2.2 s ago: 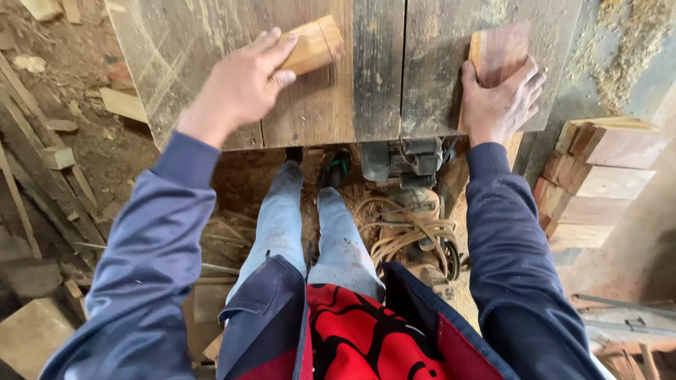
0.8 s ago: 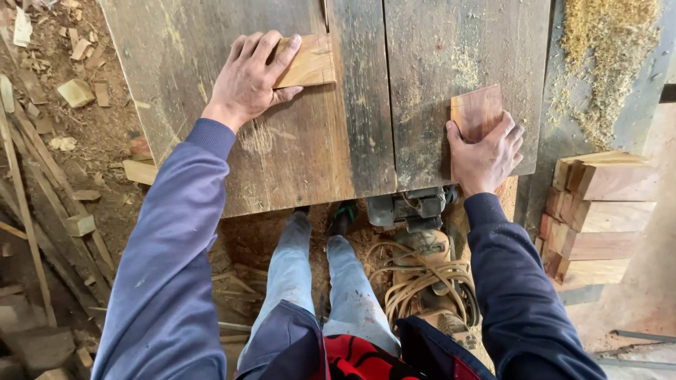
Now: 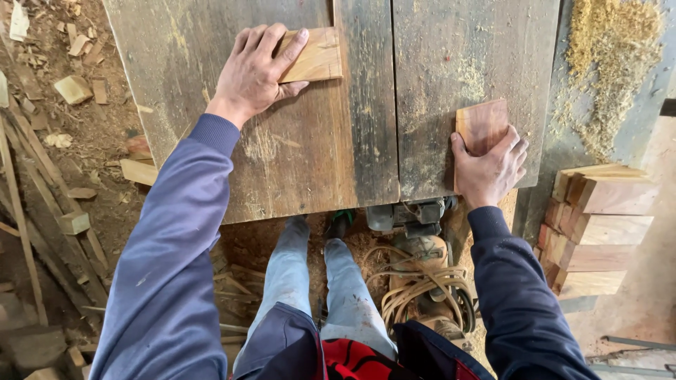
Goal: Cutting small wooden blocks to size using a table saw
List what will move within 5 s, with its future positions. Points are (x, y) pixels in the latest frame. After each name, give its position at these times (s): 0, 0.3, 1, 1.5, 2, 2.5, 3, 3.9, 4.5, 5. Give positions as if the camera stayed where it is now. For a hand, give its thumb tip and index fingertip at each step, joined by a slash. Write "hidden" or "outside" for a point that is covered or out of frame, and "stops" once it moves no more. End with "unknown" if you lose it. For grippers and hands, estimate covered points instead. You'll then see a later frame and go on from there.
golden-brown wooden block: (301, 56) (298, 52) (297, 43) (296, 31) (300, 19) (299, 9) (297, 1) (257, 129) (304, 86) (308, 63)
left hand: (308, 84)/(302, 32) (306, 80)/(301, 27) (306, 72)/(299, 18) (305, 62)/(299, 4) (306, 51)/outside (305, 40)/outside (303, 35)/outside (221, 138)/(268, 111) (315, 111)/(297, 57) (320, 88)/(302, 32)

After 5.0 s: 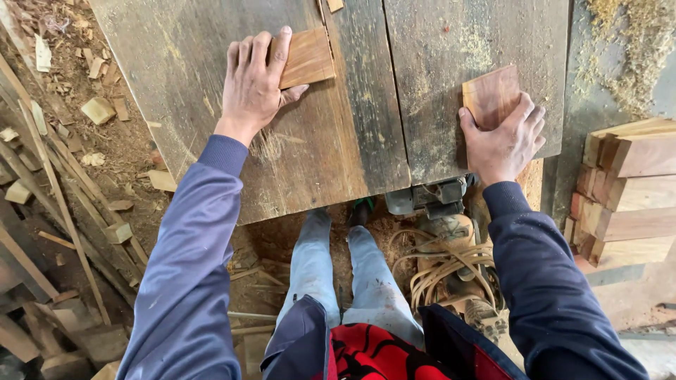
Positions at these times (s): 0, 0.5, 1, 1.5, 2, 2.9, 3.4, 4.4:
golden-brown wooden block: (295, 60) (292, 52) (291, 48) (288, 43) (286, 37) (282, 14) outside (543, 294)
left hand: (311, 83)/(284, 30) (307, 74)/(280, 22) (305, 71)/(281, 15) (302, 66)/(278, 12) (302, 59)/(274, 8) (300, 39)/outside (295, 14)/outside (533, 309)/(544, 276)
right hand: (464, 111)/(523, 97) (462, 111)/(523, 97) (463, 110)/(523, 98) (463, 111)/(523, 98) (462, 113)/(522, 99) (464, 112)/(524, 99) (467, 116)/(522, 101) (540, 303)/(536, 289)

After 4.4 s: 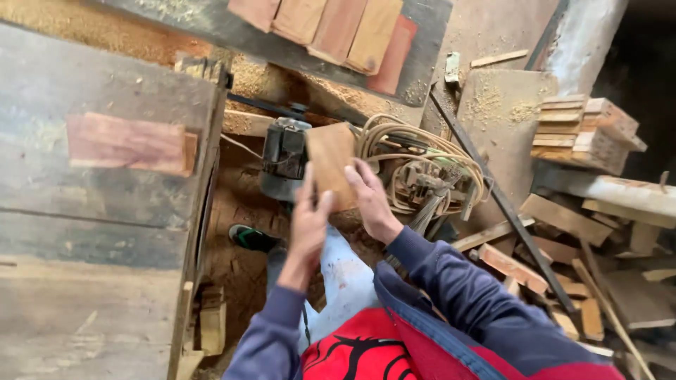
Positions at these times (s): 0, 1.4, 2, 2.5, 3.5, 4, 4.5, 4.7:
golden-brown wooden block: (334, 167) (397, 55) stops
reddish-brown wooden block: (127, 144) (118, 145) (113, 302) (113, 297) (41, 293) (12, 295) (5, 293) (4, 292)
left hand: (330, 193)/(308, 164) (149, 126)/(100, 177) (140, 319)/(63, 317) (135, 303)/(64, 312) (64, 300)/outside (34, 301)/outside (25, 297)/outside (23, 297)/outside
right hand: (350, 168)/(347, 158) (399, 106)/(398, 116) (163, 169)/(151, 140) (121, 183)/(81, 133) (122, 174)/(90, 127) (118, 173)/(100, 123) stops

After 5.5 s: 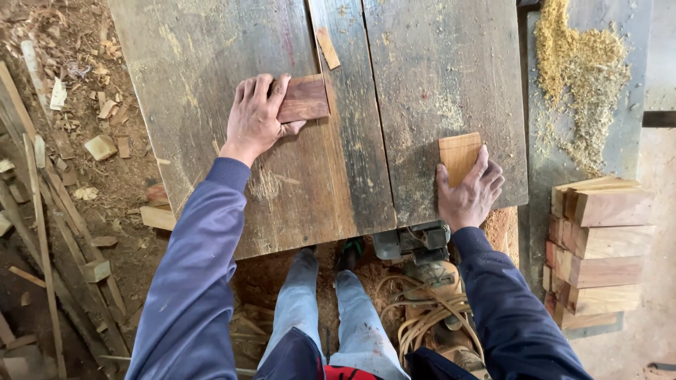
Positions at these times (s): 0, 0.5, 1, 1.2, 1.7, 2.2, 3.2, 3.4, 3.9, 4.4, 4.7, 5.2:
reddish-brown wooden block: (293, 100) (291, 97) (290, 93) (292, 90) (294, 83) (294, 77) (292, 57) (255, 93) (263, 186) (292, 145) (295, 128) (296, 110)
left hand: (300, 125)/(284, 77) (299, 124)/(282, 75) (297, 122)/(282, 71) (301, 116)/(283, 67) (304, 113)/(285, 61) (305, 105)/(285, 52) (305, 83)/(281, 31) (270, 109)/(235, 75) (258, 215)/(256, 168) (308, 169)/(290, 120) (309, 152)/(292, 102) (311, 136)/(292, 87)

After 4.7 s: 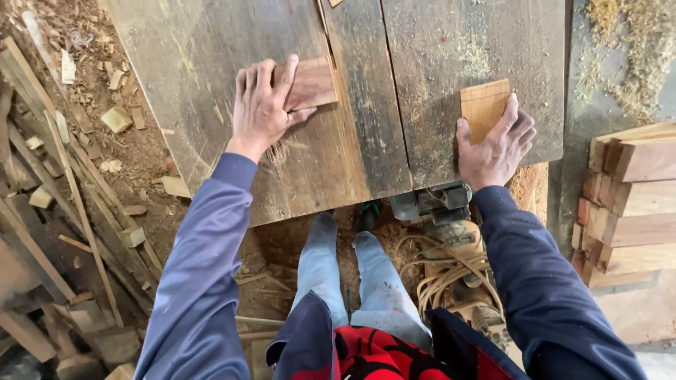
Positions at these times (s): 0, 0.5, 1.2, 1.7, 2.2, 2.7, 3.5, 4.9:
reddish-brown wooden block: (298, 85) (297, 65) (296, 59) (293, 55) (295, 54) (294, 52) (292, 43) (293, 19)
left hand: (314, 113)/(293, 56) (315, 94)/(291, 38) (312, 89)/(290, 30) (309, 84)/(286, 25) (311, 83)/(286, 27) (312, 80)/(286, 24) (312, 72)/(283, 17) (304, 55)/outside

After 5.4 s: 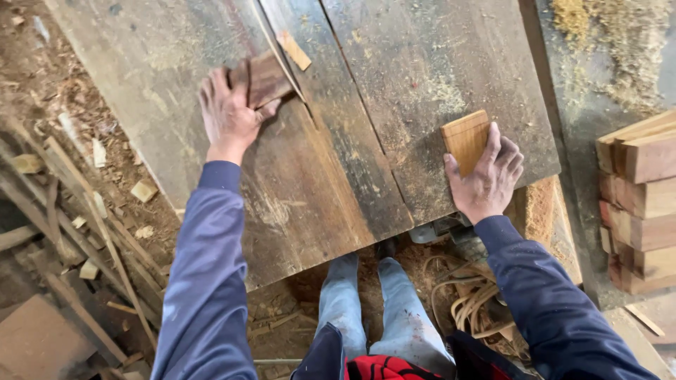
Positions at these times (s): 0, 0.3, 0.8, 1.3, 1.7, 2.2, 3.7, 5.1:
reddish-brown wooden block: (259, 81) (256, 113) (311, 266) (451, 376) (514, 353) outside (663, 292) (663, 292)
light orange wooden block: (472, 151) (472, 151) (472, 151) (472, 151) (472, 151) (472, 151) (353, 213) (295, 151)
left hand: (275, 111)/(245, 57) (274, 129)/(239, 89) (309, 276)/(304, 245) (461, 350)/(458, 325) (476, 313)/(478, 345) (425, 313)/(412, 311) (341, 251)/(336, 218) (303, 177)/(271, 146)
right hand: (449, 158)/(496, 125) (449, 159)/(499, 123) (439, 183)/(484, 160) (452, 324)/(453, 321) (539, 350)/(542, 329) (663, 310)/outside (445, 224)/(449, 212) (470, 159)/(480, 152)

